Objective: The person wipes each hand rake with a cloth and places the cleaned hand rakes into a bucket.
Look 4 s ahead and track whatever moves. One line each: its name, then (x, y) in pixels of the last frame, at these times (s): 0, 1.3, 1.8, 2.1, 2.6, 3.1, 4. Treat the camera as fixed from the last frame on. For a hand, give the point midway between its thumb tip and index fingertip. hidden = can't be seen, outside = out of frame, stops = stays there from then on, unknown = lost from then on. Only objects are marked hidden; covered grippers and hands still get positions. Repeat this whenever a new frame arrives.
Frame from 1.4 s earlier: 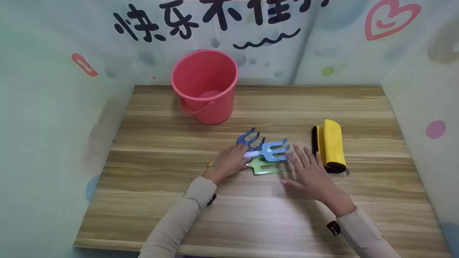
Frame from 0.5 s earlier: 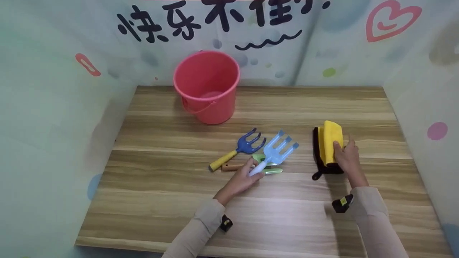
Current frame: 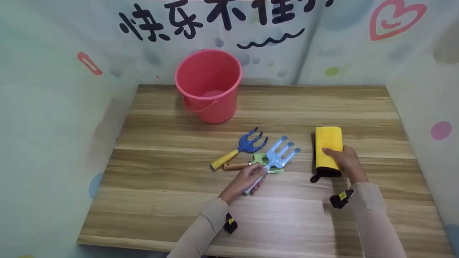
light blue hand rake: (272, 163) (266, 166) (264, 169) (262, 168) (267, 162) (268, 163) (264, 164)
yellow cloth with black trim: (328, 150) (282, 166) (278, 171) (277, 172) (286, 170) (294, 165) (278, 170)
right hand: (327, 144) (281, 158) (269, 166) (268, 165) (283, 163) (291, 158) (276, 164)

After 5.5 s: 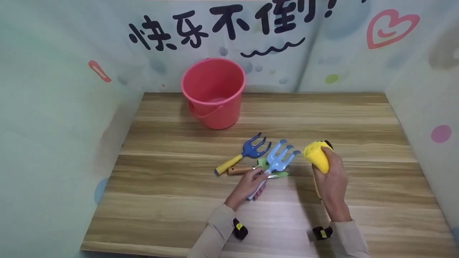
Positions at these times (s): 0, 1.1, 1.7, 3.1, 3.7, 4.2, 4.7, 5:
light blue hand rake: (273, 168) (273, 168) (272, 168) (272, 169) (266, 179) (272, 169) stops
yellow cloth with black trim: (318, 160) (297, 170) (307, 165) (301, 156) (287, 182) (295, 170) (299, 163) (303, 160)
right hand: (316, 151) (295, 163) (306, 158) (299, 149) (275, 166) (288, 153) (298, 149) (299, 147)

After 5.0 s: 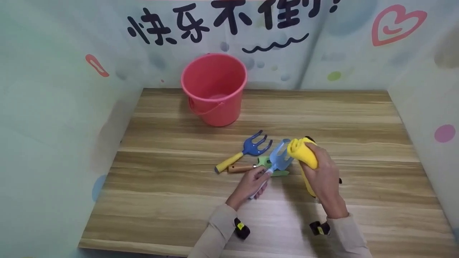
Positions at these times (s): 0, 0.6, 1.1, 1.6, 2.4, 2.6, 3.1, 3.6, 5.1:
light blue hand rake: (273, 168) (265, 182) (265, 180) (273, 170) (275, 169) (274, 169) (274, 169) (275, 170) (273, 165)
yellow cloth with black trim: (305, 158) (279, 173) (275, 167) (285, 158) (305, 151) (293, 162) (291, 162) (292, 159) (302, 180)
right hand: (301, 146) (271, 158) (272, 151) (282, 143) (305, 138) (293, 147) (288, 148) (293, 147) (296, 162)

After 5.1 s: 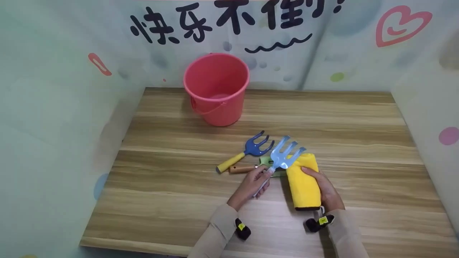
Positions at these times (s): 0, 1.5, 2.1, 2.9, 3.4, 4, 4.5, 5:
light blue hand rake: (275, 166) (275, 166) (276, 169) (282, 172) (283, 175) (280, 171) (283, 176) (286, 178)
yellow cloth with black trim: (303, 181) hidden (301, 186) (314, 176) (314, 176) (314, 175) (298, 191) (308, 180)
left hand: (271, 168) (270, 169) (272, 171) (277, 174) (277, 176) (275, 173) (276, 177) (278, 178)

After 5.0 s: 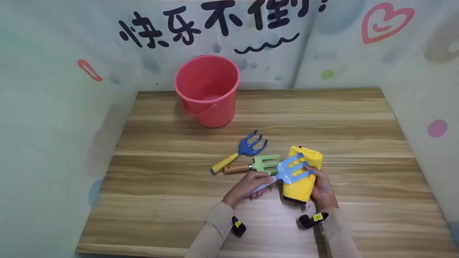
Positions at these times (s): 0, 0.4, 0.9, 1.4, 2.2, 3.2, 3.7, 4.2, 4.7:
light blue hand rake: (279, 176) (280, 176) (276, 170) (275, 170) (277, 173) (279, 177) (272, 170) (277, 172) (277, 172)
yellow cloth with black trim: (301, 177) (306, 176) (314, 170) (294, 180) (300, 181) (316, 171) (310, 167) (293, 180) (308, 171)
right hand: (302, 159) (308, 156) (314, 153) (291, 158) (295, 163) (310, 153) (305, 153) (294, 160) (307, 152)

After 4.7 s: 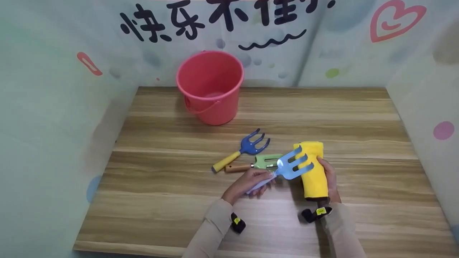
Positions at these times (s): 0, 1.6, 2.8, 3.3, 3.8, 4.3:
light blue hand rake: (280, 172) (275, 171) (279, 173) (280, 176) (277, 171) (272, 164)

